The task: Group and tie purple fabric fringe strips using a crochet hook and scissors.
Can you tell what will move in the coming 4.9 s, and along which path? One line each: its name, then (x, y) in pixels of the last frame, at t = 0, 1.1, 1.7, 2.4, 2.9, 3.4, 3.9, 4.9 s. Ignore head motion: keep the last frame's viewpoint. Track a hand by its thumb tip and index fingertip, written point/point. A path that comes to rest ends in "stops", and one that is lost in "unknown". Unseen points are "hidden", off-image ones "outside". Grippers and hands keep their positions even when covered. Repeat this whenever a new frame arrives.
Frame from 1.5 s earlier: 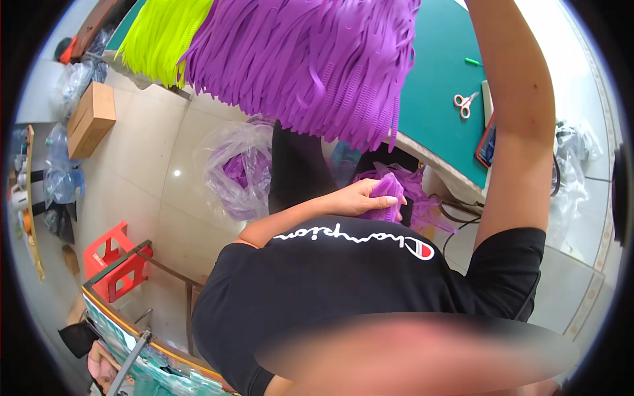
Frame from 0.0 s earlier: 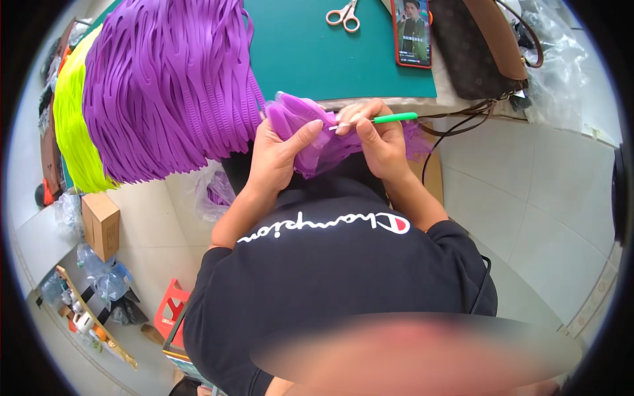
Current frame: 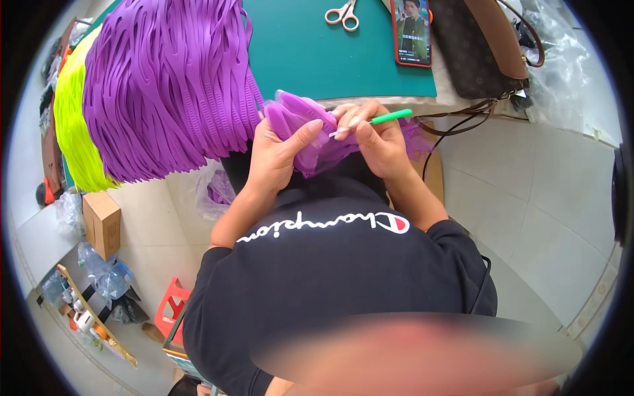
green-handled crochet hook: (381, 120) (360, 123) (415, 110) (355, 154) (359, 135) (382, 134) (377, 138) (577, 198)
bundle of purple strips: (309, 134) (293, 136) (317, 142) (294, 139) (298, 137) (310, 144) (305, 139) (267, 170)
left hand: (316, 122)/(316, 110) (303, 123)/(303, 115) (315, 156)/(314, 146) (299, 116)/(303, 117) (302, 120)/(302, 121) (309, 133)/(287, 96) (317, 136)/(293, 94) (256, 173)/(232, 131)
right hand: (361, 122)/(356, 122) (335, 122)/(331, 119) (382, 82)/(383, 78) (322, 138)/(323, 130) (331, 132)/(332, 126) (339, 143)/(365, 131) (333, 137)/(359, 132) (604, 167)/(600, 165)

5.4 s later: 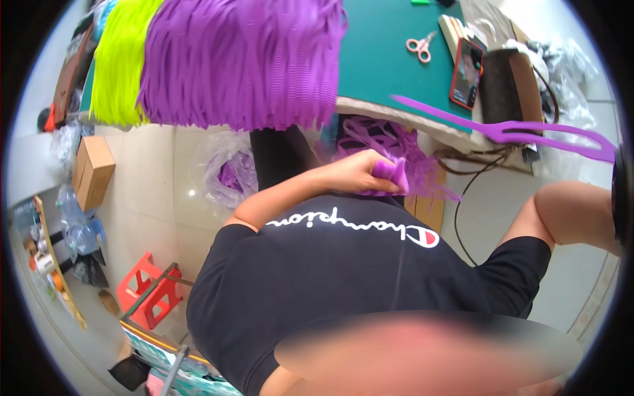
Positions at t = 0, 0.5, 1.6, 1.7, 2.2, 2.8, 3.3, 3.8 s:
green-handled crochet hook: hidden hidden (440, 156) (434, 158) (443, 138) (515, 130) (430, 171) (415, 162)
bundle of purple strips: (392, 173) (402, 170) (370, 133) (372, 134) (369, 131) (387, 185) (376, 136) (371, 134)
left hand: (397, 191)/(402, 190) (405, 178)/(412, 175) (387, 124)/(389, 120) (387, 127)/(389, 120) (393, 131)/(388, 110) (379, 220)/(391, 204) (384, 119)/(385, 117) (381, 120)/(381, 121)

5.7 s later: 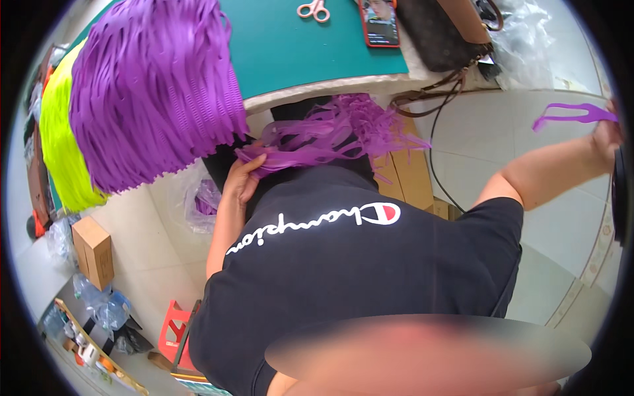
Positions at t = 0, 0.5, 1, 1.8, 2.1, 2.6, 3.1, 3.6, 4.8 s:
green-handled crochet hook: hidden hidden hidden (295, 1) (373, 106) (351, 108) (350, 122) (380, 57) (354, 108)
bundle of purple strips: (292, 150) (301, 153) (310, 146) (303, 137) (303, 127) (284, 127) (282, 126) (287, 142) (284, 130)
left hand: (262, 154)/(263, 143) (287, 151)/(300, 143) (305, 152)/(316, 147) (304, 137)/(303, 117) (280, 110)/(295, 93) (295, 119)/(274, 90) (294, 119)/(268, 88) (299, 133)/(299, 133) (295, 123)/(289, 110)

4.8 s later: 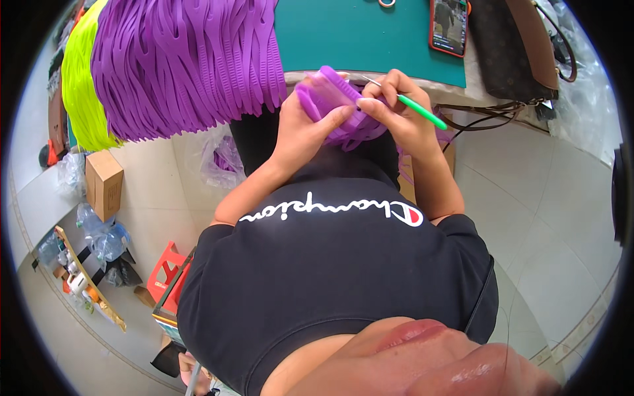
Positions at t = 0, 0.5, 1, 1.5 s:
green-handled crochet hook: (414, 106) (451, 114) (499, 129) (555, 155)
bundle of purple strips: (335, 107) (333, 126) (316, 124) (341, 133)
purple slotted strip: hidden (487, 168) (526, 165) (489, 130)
left hand: (348, 102)/(344, 87) (326, 116)/(315, 82) (295, 113)/(288, 90) (304, 106)/(345, 91)
right hand: (364, 102)/(389, 102) (572, 224)/(564, 217) (610, 220)/(604, 219) (547, 126)/(546, 132)

